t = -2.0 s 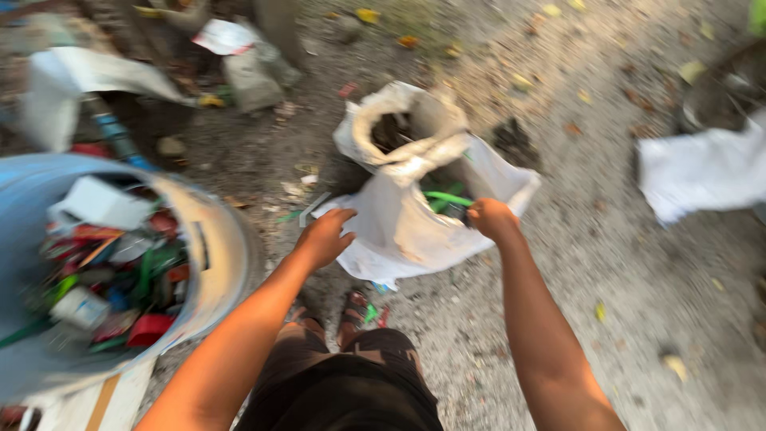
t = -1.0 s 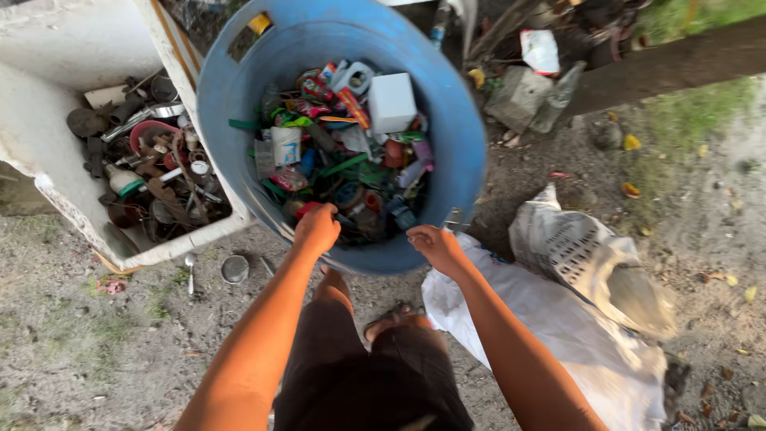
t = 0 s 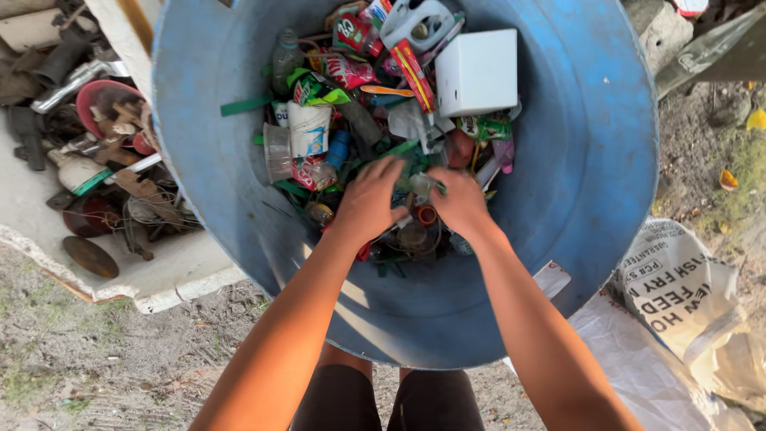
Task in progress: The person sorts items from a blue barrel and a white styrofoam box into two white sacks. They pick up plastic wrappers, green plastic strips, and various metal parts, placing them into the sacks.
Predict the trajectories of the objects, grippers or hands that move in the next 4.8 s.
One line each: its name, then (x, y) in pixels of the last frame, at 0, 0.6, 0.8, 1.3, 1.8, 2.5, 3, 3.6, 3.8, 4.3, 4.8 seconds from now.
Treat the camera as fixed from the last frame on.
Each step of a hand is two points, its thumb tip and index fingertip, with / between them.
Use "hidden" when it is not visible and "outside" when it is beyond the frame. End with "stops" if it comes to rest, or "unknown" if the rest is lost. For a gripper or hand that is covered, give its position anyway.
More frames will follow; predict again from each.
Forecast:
green and yellow printed clear wrapper: hidden (324, 152) (325, 151) (326, 150) (330, 147) (379, 126) (364, 132) (335, 123) (341, 124) (352, 149) (470, 225)
clear bag with red and yellow header: (413, 77) (398, 62) (395, 72) (382, 77) (389, 83) (433, 114) (363, 162) (327, 142) (331, 143) (334, 177) (505, 322)
green Mountain Dew label: (317, 90) (317, 90) (317, 90) (317, 90) (317, 90) (317, 90) (317, 90) (317, 90) (387, 64) (465, 133) (752, 358)
red snack wrapper: (348, 71) (348, 71) (348, 71) (348, 71) (348, 71) (348, 71) (348, 71) (348, 71) (403, 54) (455, 194) (602, 398)
left hand: (403, 208)/(399, 165) (323, 157)/(311, 153) (322, 156)/(308, 148) (323, 157)/(311, 150) (326, 155)/(313, 149) (371, 142)/(363, 133) (362, 151)/(356, 151) (325, 138)/(315, 133) (327, 137)/(319, 134) (328, 143)/(342, 132) (447, 213)/(451, 202)
right hand: (431, 191)/(427, 178) (393, 132)/(401, 75) (398, 126)/(400, 90) (386, 127)/(394, 98) (389, 128)/(400, 107) (416, 164)/(424, 157) (414, 175)/(410, 163) (402, 90)/(403, 71) (422, 87)/(422, 76) (467, 172)/(457, 163) (557, 284)/(539, 269)

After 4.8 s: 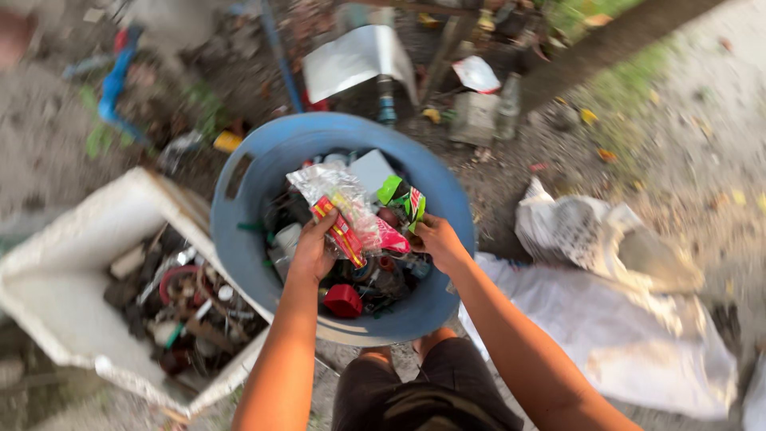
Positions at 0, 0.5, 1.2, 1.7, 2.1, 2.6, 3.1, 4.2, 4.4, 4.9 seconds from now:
green and yellow printed clear wrapper: (347, 212) (486, 234) (747, 321) (718, 311) (719, 317) (739, 355) hidden hidden hidden hidden
clear bag with red and yellow header: (339, 223) (469, 236) (725, 331) (700, 319) (700, 323) (718, 355) (692, 368) hidden hidden hidden
green Mountain Dew label: (402, 199) (497, 248) (716, 346) (657, 328) (632, 315) (632, 315) (632, 315) (632, 315) hidden hidden
red snack wrapper: (393, 237) (502, 277) (737, 365) (672, 346) (654, 360) (677, 377) (706, 399) hidden hidden hidden
left hand: (332, 210)/(338, 208) (469, 225)/(471, 219) (735, 322)/(729, 315) (712, 313)/(702, 313) (715, 317)/(700, 306) (744, 355)/(715, 344) (687, 360)/(692, 341) (461, 276)/(453, 272) (390, 284)/(380, 274) (358, 280)/(344, 272)
right hand: (413, 224)/(406, 222) (508, 273)/(501, 279) (745, 381)/(749, 363) (694, 372)/(705, 365) (685, 384)/(683, 374) (726, 371)/(723, 357) (696, 376)/(709, 376) (531, 264)/(525, 253) (467, 279)/(460, 266) (424, 266)/(421, 261)

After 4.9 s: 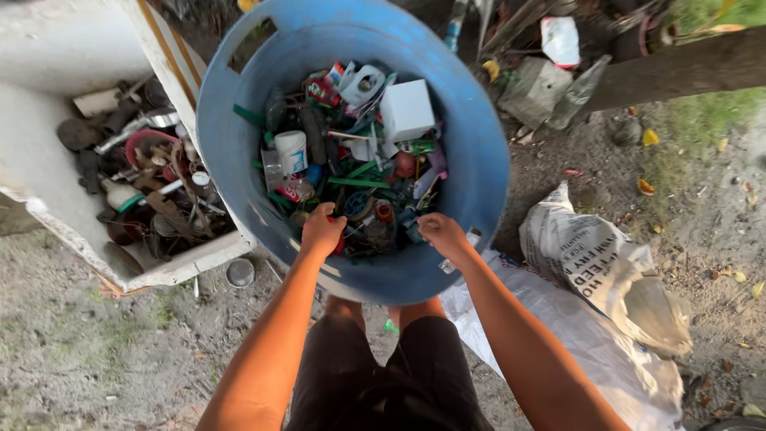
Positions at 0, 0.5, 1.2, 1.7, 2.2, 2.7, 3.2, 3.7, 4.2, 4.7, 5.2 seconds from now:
bunch of long green plastic strips: (359, 182) (359, 182) (333, 178) (328, 167) (291, 164) (291, 162) (333, 184) (337, 190) (320, 169) (302, 168) (323, 150)
small bunch of green plastic strips: hidden hidden hidden hidden hidden (358, 175) (358, 175) (362, 190) (364, 181) (379, 164) (401, 129)
left hand: (344, 218)/(331, 204) (342, 208)/(329, 198) (333, 203)/(326, 200) (360, 187)/(358, 182) (299, 165)/(311, 162) (305, 164)/(319, 161) (348, 207)/(342, 209) (346, 217)/(346, 219) (320, 197)/(317, 198) (316, 182)/(316, 186) (341, 169)/(344, 176)
right hand: (419, 229)/(417, 222) (373, 207)/(361, 192) (370, 198)/(369, 190) (355, 196)/(351, 185) (343, 180)/(338, 170) (337, 196)/(332, 188) (391, 198)/(377, 178) (377, 214)/(382, 198) (377, 202)/(379, 192) (388, 182)/(384, 166) (405, 159)/(406, 143)

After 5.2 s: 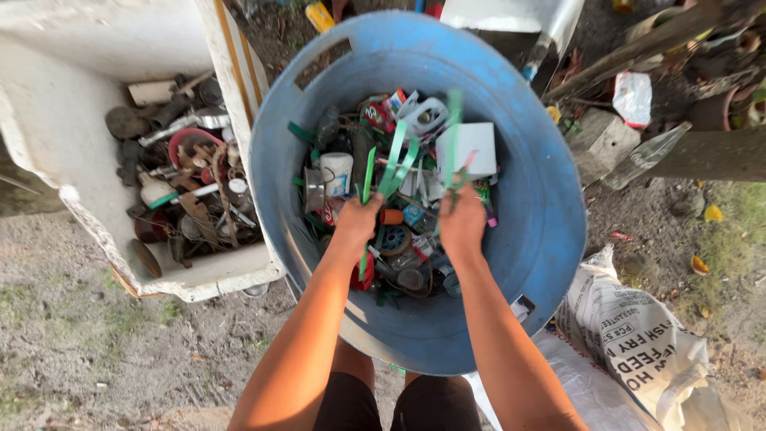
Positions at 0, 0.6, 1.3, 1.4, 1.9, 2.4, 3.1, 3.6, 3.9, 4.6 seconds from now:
bunch of long green plastic strips: (378, 186) (459, 182) (443, 184) (438, 188) (448, 186) (614, 324) outside outside outside outside
small bunch of green plastic strips: (455, 168) (495, 182) (479, 180) (479, 185) (530, 233) outside outside stops
left hand: (380, 195)/(381, 201) (441, 210)/(432, 200) (439, 210)/(424, 193) (436, 212)/(423, 199) (452, 204)/(438, 201) (606, 345)/(575, 333) outside outside outside outside
right hand: (448, 193)/(451, 177) (472, 200)/(468, 192) (465, 197)/(459, 189) (468, 205)/(463, 195) (558, 253)/(552, 246) outside outside outside outside outside

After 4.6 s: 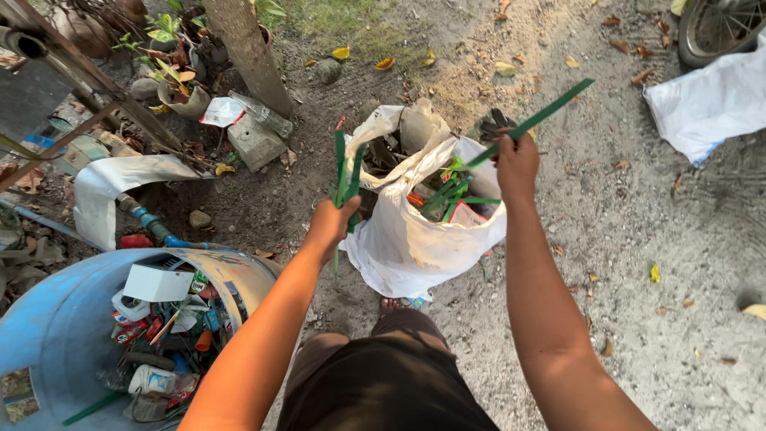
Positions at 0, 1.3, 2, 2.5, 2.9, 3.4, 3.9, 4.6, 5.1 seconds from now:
bunch of long green plastic strips: (347, 182) (213, 314) (162, 372) (105, 402) (85, 394) (113, 344) (304, 221) (434, 213) (434, 213)
left hand: (359, 199)/(359, 208) (203, 308)/(237, 300) (126, 380)/(142, 362) (72, 402)/(93, 381) (84, 387)/(94, 374) (87, 337)/(102, 330) (305, 224)/(323, 227) (325, 259)/(321, 248) (230, 344)/(220, 333)
right hand: (498, 140)/(496, 138) (182, 307)/(190, 315) (139, 353)/(139, 348) (122, 396)/(85, 380) (101, 404)/(77, 376) (125, 356)/(142, 343) (309, 245)/(304, 232) (449, 204)/(453, 203) (262, 272)/(252, 266)

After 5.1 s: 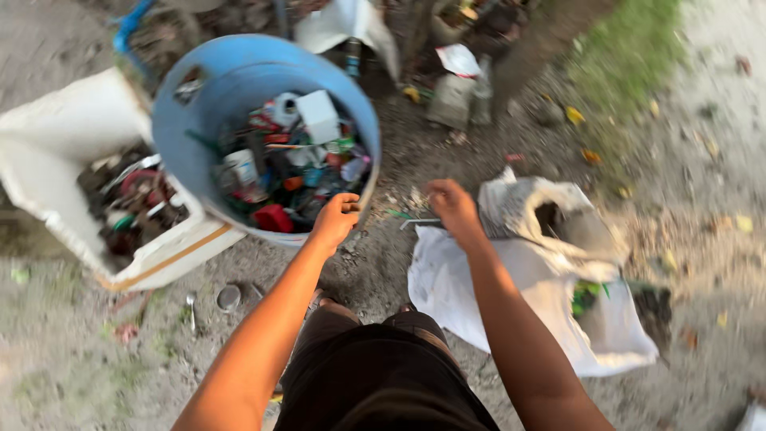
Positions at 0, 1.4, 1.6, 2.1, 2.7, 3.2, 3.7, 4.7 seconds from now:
bundle of green plastic straps: hidden hidden hidden hidden (304, 180) (280, 182) (233, 164) (264, 145)
crushed clear bottle with red label: hidden (239, 156) (247, 158) (255, 166) (244, 159) stops
left hand: (359, 215)/(358, 200) (252, 171)/(247, 167) (262, 172)/(257, 168) (265, 178)/(261, 175) (274, 167)/(276, 174) (274, 165)/(283, 168) (238, 159)/(246, 166) (265, 148)/(272, 156)
right hand: (435, 198)/(432, 187) (319, 194)/(323, 194) (318, 196)/(327, 197) (321, 188)/(322, 189) (300, 173)/(301, 179) (280, 181)/(278, 184) (280, 182)/(280, 185) (263, 118)/(258, 134)

